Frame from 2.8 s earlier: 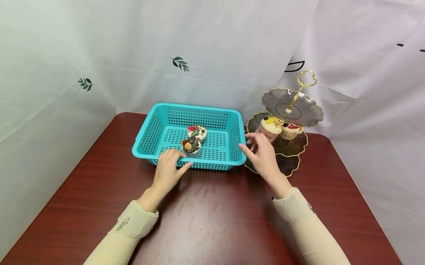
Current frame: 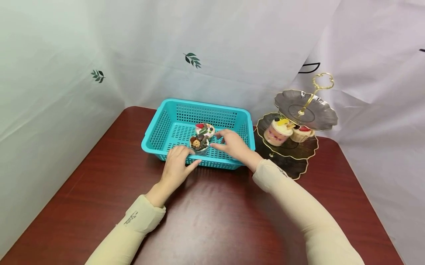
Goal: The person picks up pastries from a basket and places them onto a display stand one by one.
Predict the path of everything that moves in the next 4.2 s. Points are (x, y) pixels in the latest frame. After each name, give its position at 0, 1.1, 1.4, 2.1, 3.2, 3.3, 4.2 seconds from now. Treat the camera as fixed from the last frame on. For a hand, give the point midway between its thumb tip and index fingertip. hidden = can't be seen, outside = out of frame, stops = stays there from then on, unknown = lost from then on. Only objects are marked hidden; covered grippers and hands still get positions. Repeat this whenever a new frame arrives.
pink dessert cup with chocolate and cookie topping: (199, 144) (198, 144) (198, 145) (198, 146) (201, 142) (201, 142) (208, 136)
right hand: (208, 141) (197, 144) (197, 146) (196, 148) (199, 145) (199, 145) (206, 134)

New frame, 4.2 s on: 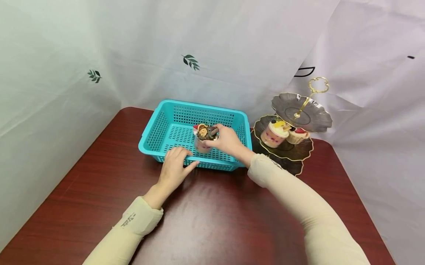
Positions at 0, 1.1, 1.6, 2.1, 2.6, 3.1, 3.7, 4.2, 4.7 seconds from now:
pink dessert cup with chocolate and cookie topping: (206, 138) (233, 136) (246, 141) (254, 149) (262, 161) (267, 167) (281, 173) (287, 172) (290, 178)
right hand: (204, 136) (234, 132) (247, 138) (257, 146) (264, 158) (271, 164) (285, 172) (292, 172) (295, 176)

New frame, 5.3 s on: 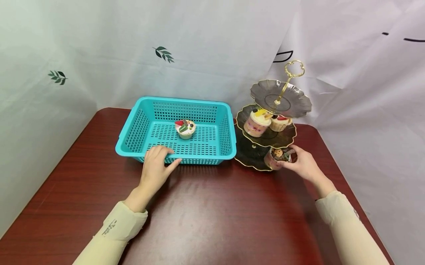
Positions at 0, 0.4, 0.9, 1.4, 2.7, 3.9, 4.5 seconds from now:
pink dessert cup with chocolate and cookie topping: (278, 158) (275, 154) (271, 153) (269, 153) (265, 153) stops
right hand: (282, 157) (281, 153) (278, 151) (273, 148) (275, 150) (284, 155) (267, 161)

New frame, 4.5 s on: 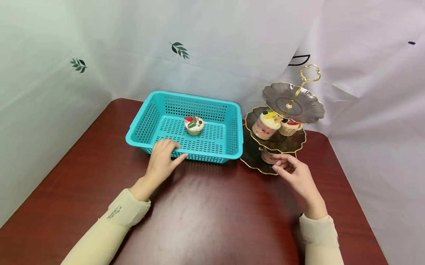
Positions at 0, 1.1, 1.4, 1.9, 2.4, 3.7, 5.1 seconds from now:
right hand: (273, 164) (245, 158) (239, 153) (222, 142) (212, 131) (198, 121) (191, 126)

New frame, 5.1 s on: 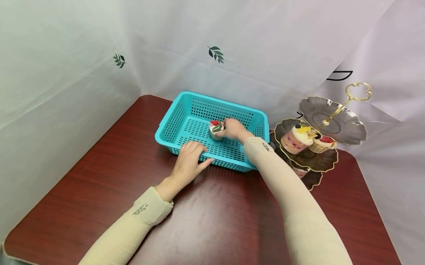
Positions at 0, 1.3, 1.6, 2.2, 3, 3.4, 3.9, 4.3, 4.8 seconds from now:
white cupcake with strawberry and green topping: (217, 130) (221, 124) (223, 125) (232, 133) (245, 141) (257, 146) (266, 152) (273, 160) (280, 170)
right hand: (216, 130) (219, 123) (222, 124) (230, 133) (243, 142) (256, 147) (267, 153) (275, 160) (282, 171)

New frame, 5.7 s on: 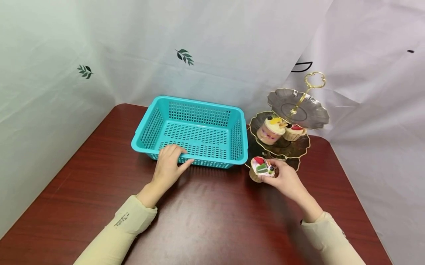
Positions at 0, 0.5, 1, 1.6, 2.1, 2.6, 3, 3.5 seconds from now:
white cupcake with strawberry and green topping: (262, 169) (262, 162) (258, 157) (262, 157) (264, 157) (264, 157) (264, 157) hidden
right hand: (262, 170) (262, 164) (257, 161) (262, 161) (264, 159) stops

